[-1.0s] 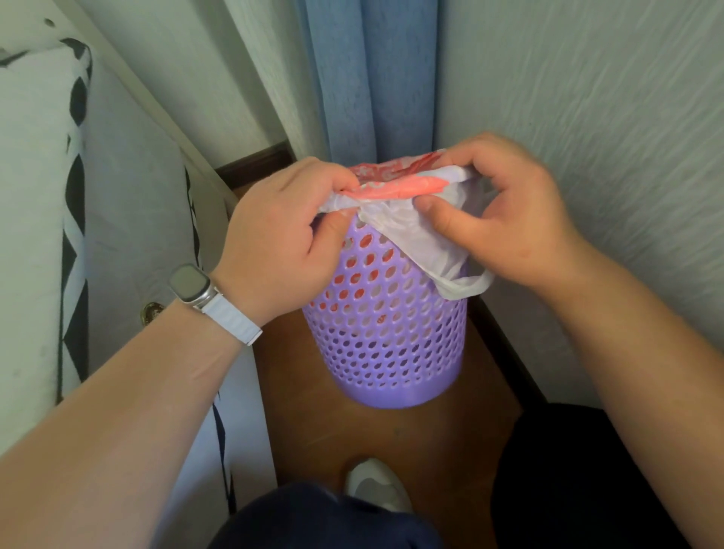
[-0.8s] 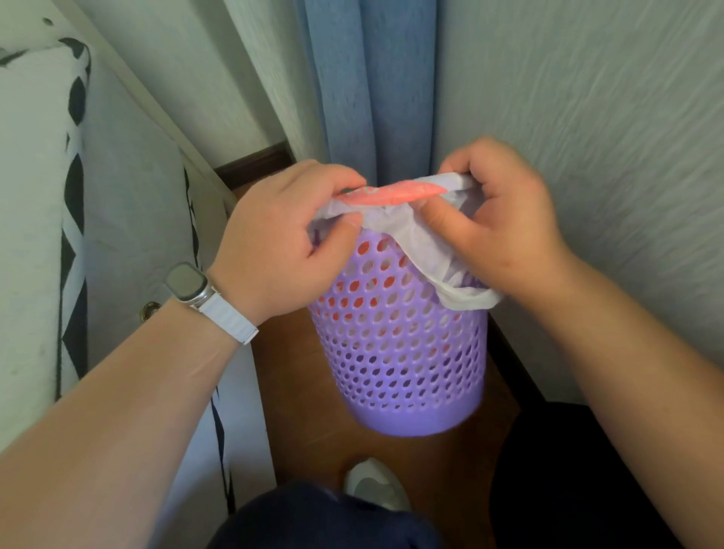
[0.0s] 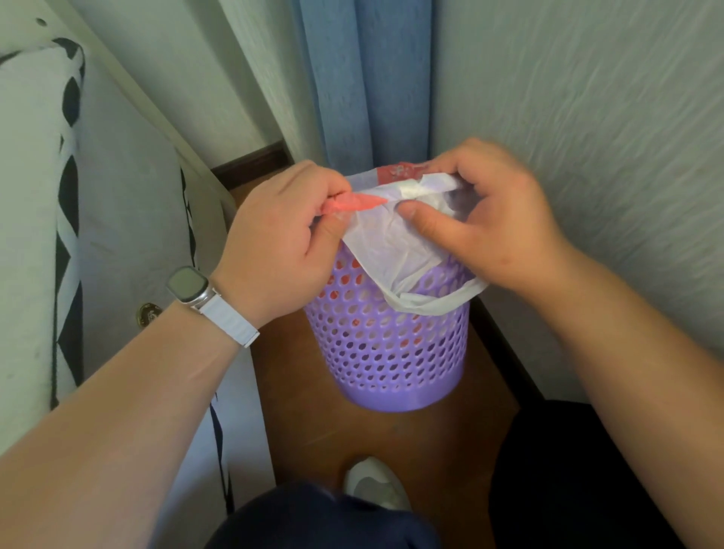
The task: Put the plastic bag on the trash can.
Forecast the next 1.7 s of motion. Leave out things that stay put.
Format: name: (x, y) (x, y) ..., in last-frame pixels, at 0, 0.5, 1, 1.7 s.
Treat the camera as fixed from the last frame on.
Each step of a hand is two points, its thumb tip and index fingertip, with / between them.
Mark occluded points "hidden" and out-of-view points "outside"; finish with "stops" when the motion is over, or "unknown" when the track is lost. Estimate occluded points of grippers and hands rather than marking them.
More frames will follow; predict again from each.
purple perforated trash can: (390, 317) (387, 315) (359, 291) (339, 285)
white and red plastic bag: (390, 224) (385, 240) (347, 241) (337, 260)
left hand: (344, 196)/(339, 203) (371, 246)/(344, 247) (348, 310)/(335, 306) (345, 341)/(340, 333)
right hand: (406, 197)/(425, 184) (395, 238)/(411, 225) (394, 293)/(400, 278) (390, 328)/(382, 315)

